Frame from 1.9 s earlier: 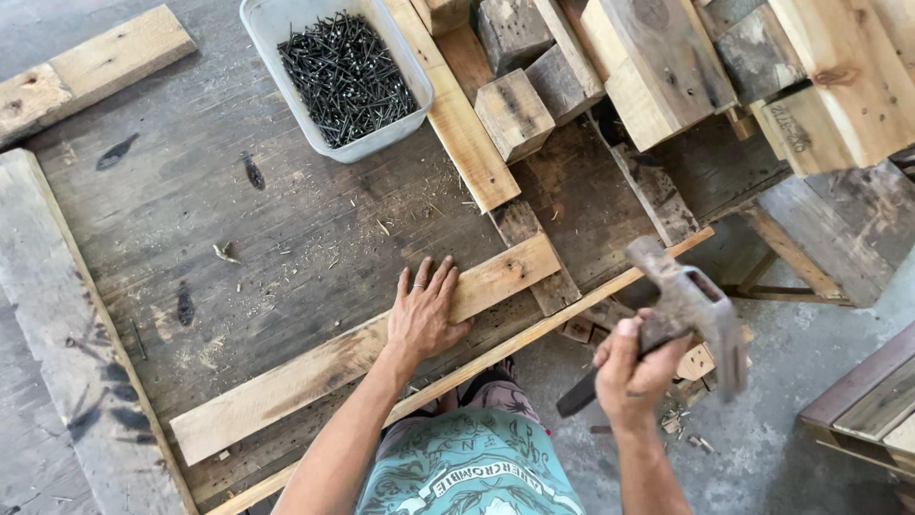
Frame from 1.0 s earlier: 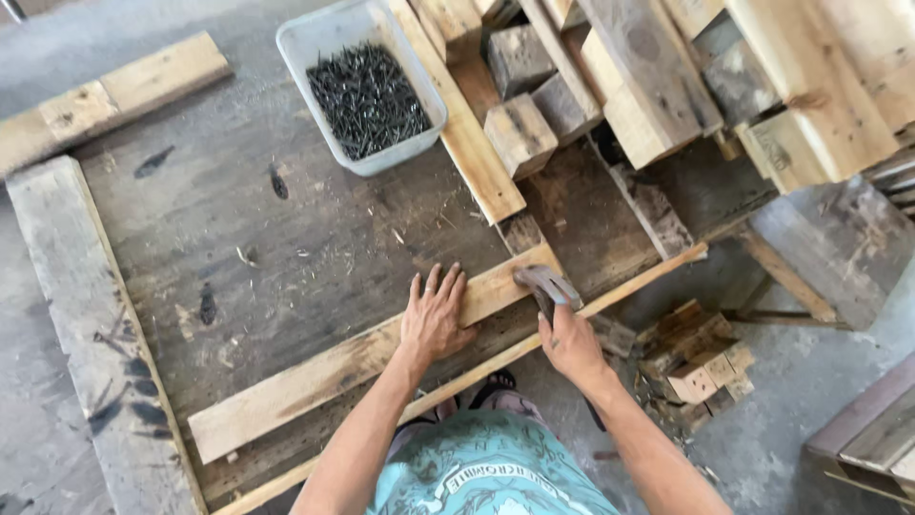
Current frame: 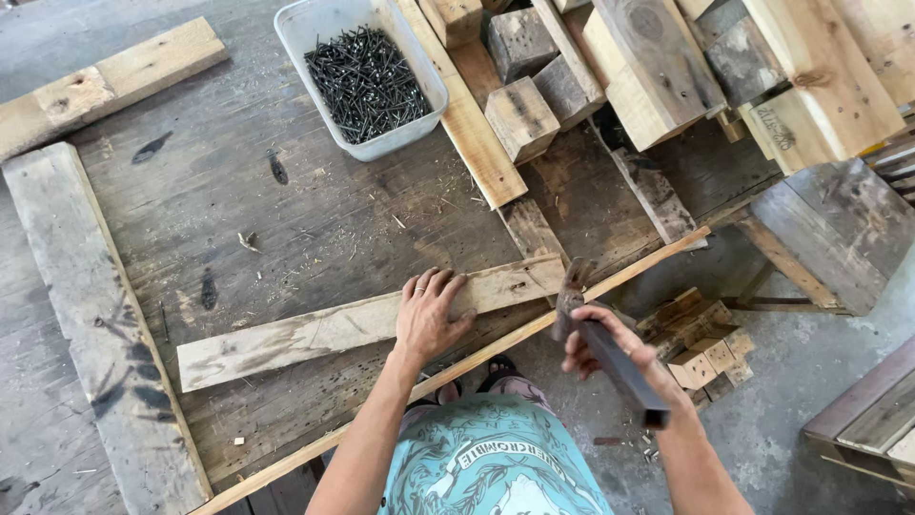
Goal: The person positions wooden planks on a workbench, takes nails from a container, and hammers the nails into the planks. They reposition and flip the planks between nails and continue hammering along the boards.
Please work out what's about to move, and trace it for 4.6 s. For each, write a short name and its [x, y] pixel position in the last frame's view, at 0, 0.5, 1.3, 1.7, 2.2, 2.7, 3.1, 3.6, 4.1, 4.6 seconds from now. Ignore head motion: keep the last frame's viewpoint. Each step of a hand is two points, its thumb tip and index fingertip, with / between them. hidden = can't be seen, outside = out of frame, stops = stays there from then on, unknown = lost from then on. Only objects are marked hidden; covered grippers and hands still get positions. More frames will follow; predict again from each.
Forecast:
claw hammer: [606, 349] [599, 295] [564, 291] [624, 269] [559, 301] [547, 290] [562, 307] [576, 328] [585, 337] [572, 316]
thin pale wooden plank: [375, 320] [377, 321] [380, 327] [381, 323] [388, 322] [392, 322] [392, 320] [402, 320] stops
left hand: [470, 316]/[461, 275] [472, 324]/[462, 278] [446, 341]/[445, 284] [463, 339]/[450, 280] [481, 317]/[469, 310] [483, 317]/[473, 307] [483, 318]/[472, 306] [503, 326]/[489, 306] [514, 330]/[500, 307] [491, 324]/[476, 294]
right hand: [634, 349]/[581, 318] [607, 284]/[598, 290] [592, 262]/[585, 288] [661, 238]/[648, 267] [594, 269]/[585, 294] [565, 253]/[569, 276] [596, 283]/[588, 304] [618, 320]/[610, 338] [639, 339]/[624, 353] [601, 290]/[594, 308]

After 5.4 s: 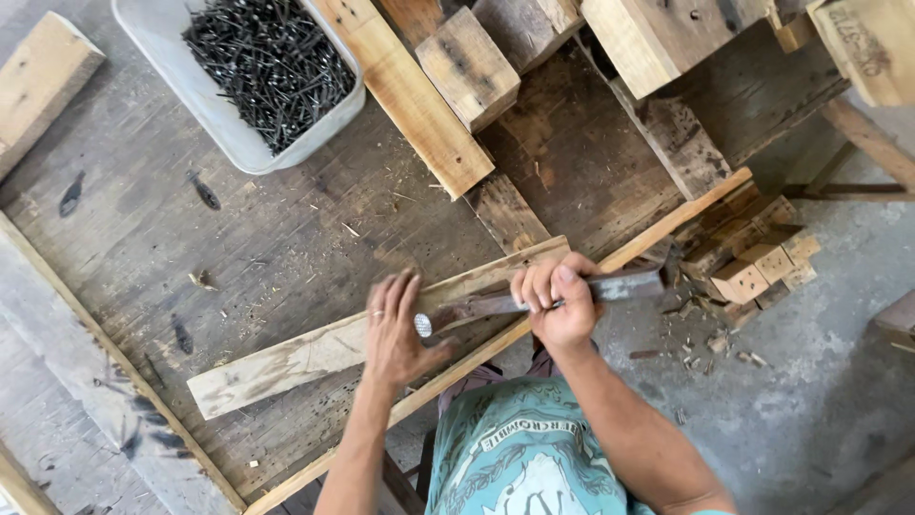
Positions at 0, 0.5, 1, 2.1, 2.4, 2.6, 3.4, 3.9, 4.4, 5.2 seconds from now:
claw hammer: [536, 298] [537, 303] [563, 284] [555, 298] [554, 276] [584, 260] [579, 278] [490, 352] [404, 369] [428, 369]
left hand: [454, 340]/[411, 274] [433, 345]/[402, 277] [432, 345]/[404, 279] [435, 344]/[403, 281] [432, 345]/[402, 281] [431, 345]/[401, 281] [432, 342]/[401, 280] [443, 339]/[406, 277] [423, 326]/[400, 267] [395, 342]/[413, 322]
right hand: [565, 275]/[561, 295] [575, 277]/[569, 297] [604, 255]/[596, 274] [595, 268]/[584, 288] [587, 238]/[583, 265] [619, 210]/[616, 239] [606, 255]/[603, 274] [506, 351]/[513, 367] [342, 447]/[388, 446] [401, 505]/[404, 492]

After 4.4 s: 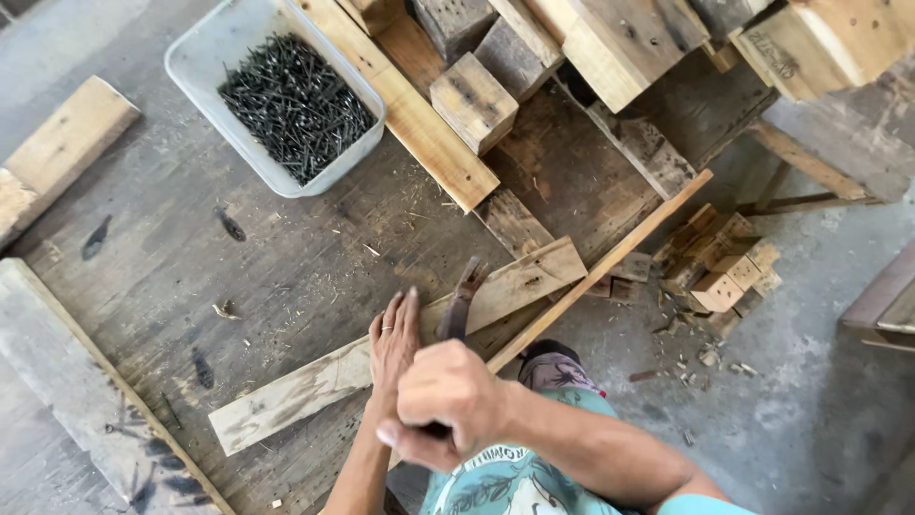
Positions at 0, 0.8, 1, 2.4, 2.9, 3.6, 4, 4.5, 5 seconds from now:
claw hammer: [449, 351] [451, 381] [490, 378] [612, 304] [607, 307] [603, 305] [624, 283] [587, 290] [650, 262]
thin pale wooden plank: [400, 345] [403, 347] [403, 347] [411, 334] [407, 340] [406, 340] [404, 339] [404, 334] [394, 326]
left hand: [437, 347]/[413, 290] [429, 341]/[442, 323] [409, 433]/[413, 384] [460, 338]/[431, 287] [462, 340]/[435, 289] [464, 334]/[435, 289] [464, 331]/[434, 287] [457, 328]/[428, 283] [443, 308]/[424, 288]
right hand: [399, 428]/[441, 425] outside/[439, 511] [485, 487]/[491, 487] [607, 312]/[608, 307] [598, 329]/[610, 318] [596, 320]/[609, 302] [601, 299]/[622, 281] [582, 304]/[598, 295] [630, 284]/[634, 277]

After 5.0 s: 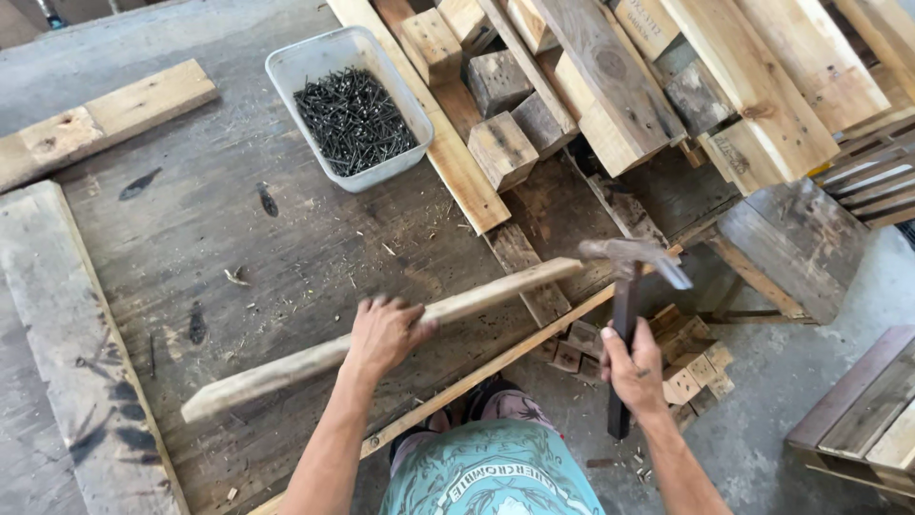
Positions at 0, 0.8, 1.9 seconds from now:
claw hammer: [625, 318] [592, 343] [540, 241]
thin pale wooden plank: [386, 335] [392, 353] [352, 285]
left hand: [435, 326]/[420, 307] [437, 360]/[435, 317] [387, 291]/[381, 254]
right hand: [606, 333]/[609, 330] [577, 359]/[593, 357] [514, 248]/[534, 234]

